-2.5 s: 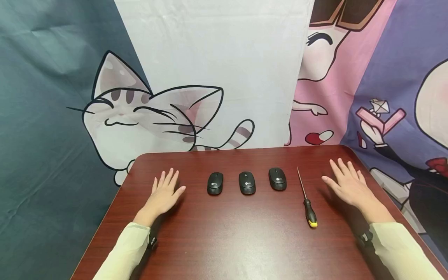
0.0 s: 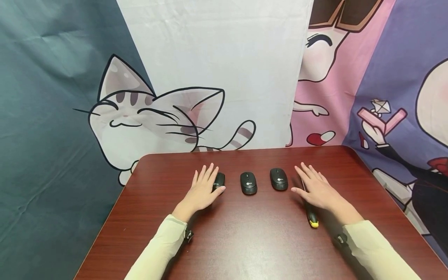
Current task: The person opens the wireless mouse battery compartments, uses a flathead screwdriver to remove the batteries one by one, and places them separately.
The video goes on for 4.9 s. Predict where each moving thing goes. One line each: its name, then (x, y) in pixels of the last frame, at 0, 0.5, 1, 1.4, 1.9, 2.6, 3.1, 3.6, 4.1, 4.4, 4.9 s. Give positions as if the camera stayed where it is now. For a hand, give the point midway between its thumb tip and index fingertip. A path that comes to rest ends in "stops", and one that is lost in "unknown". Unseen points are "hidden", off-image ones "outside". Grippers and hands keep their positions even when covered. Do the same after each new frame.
right hand: (294, 179) (291, 181) (290, 181) (288, 182) (286, 183) (285, 182) stops

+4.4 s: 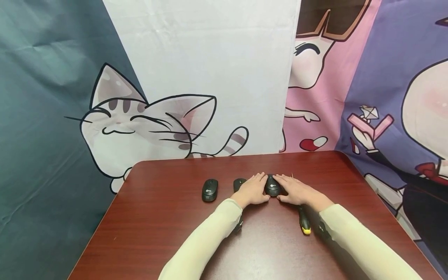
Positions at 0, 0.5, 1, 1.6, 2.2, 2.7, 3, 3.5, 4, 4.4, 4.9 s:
black wireless mouse: (273, 186) (273, 185) (273, 182) (270, 180) (263, 183) (255, 192) (251, 198) (248, 210) (247, 214) stops
black battery cover: hidden hidden hidden hidden hidden (255, 180) (251, 185) (249, 196) (249, 200) stops
left hand: (268, 187) (269, 187) (272, 183) (269, 181) (260, 181) (253, 185) (249, 191) (246, 199) (244, 204) stops
right hand: (276, 188) (275, 188) (276, 182) (271, 182) (266, 182) (259, 184) (255, 190) (251, 201) (250, 205) stops

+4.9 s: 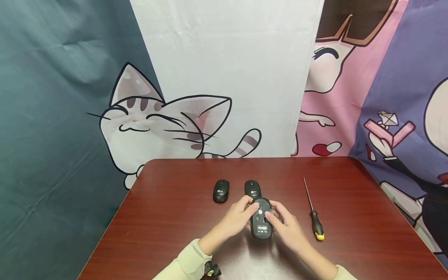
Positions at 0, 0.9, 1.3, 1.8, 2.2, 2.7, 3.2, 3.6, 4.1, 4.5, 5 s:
black battery cover: (264, 203) (264, 203) (263, 202) (261, 201) (264, 189) (272, 180) (275, 181) stops
right hand: (265, 209) (265, 208) (265, 205) (264, 203) (268, 192) (276, 181) (277, 180) (279, 181) stops

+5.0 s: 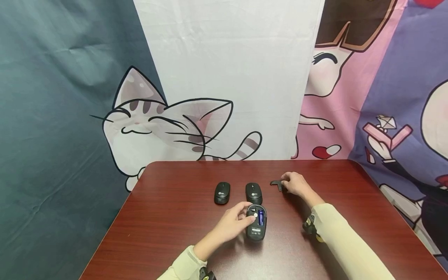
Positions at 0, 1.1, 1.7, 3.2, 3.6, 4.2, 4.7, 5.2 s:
black wireless mouse: (256, 222) (246, 212) (246, 212) (249, 211) stops
screwdriver with black and yellow handle: (313, 213) (313, 213) (312, 214) (329, 187) (335, 185) (330, 191) (320, 199) (315, 201)
left hand: (255, 214) (246, 202) (244, 205) (247, 205) (249, 204) (252, 204) stops
right hand: (282, 182) (307, 211) (315, 222) (338, 186) (354, 180) (353, 185) (340, 194) (331, 196)

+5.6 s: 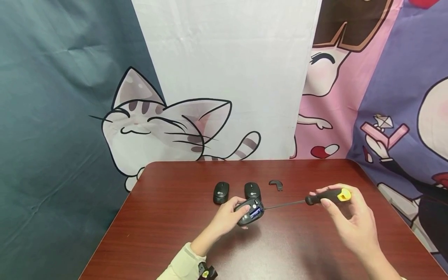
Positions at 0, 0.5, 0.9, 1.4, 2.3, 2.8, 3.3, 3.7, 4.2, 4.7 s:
screwdriver with black and yellow handle: (309, 201) (299, 205) (309, 197) (314, 196) (312, 203) (308, 207) (304, 206) (307, 201) (309, 194) (317, 185)
left hand: (249, 206) (250, 206) (250, 205) (251, 206) (250, 207) (249, 207) (252, 208) (253, 212) (252, 216) (252, 216)
right hand: (326, 196) (312, 205) (324, 191) (332, 189) (329, 199) (325, 205) (320, 204) (325, 203) (325, 196) (328, 187)

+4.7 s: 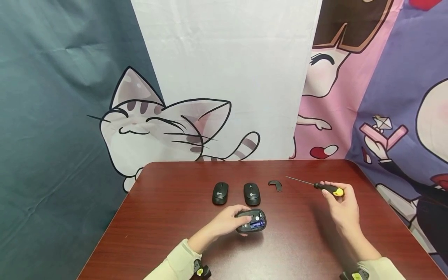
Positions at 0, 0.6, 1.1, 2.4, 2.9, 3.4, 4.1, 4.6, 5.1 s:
screwdriver with black and yellow handle: (316, 186) (314, 186) (313, 192) (309, 202) stops
right hand: (327, 188) (320, 191) (317, 199) (312, 210) (312, 208) (301, 206) (282, 213) (273, 218) (267, 223)

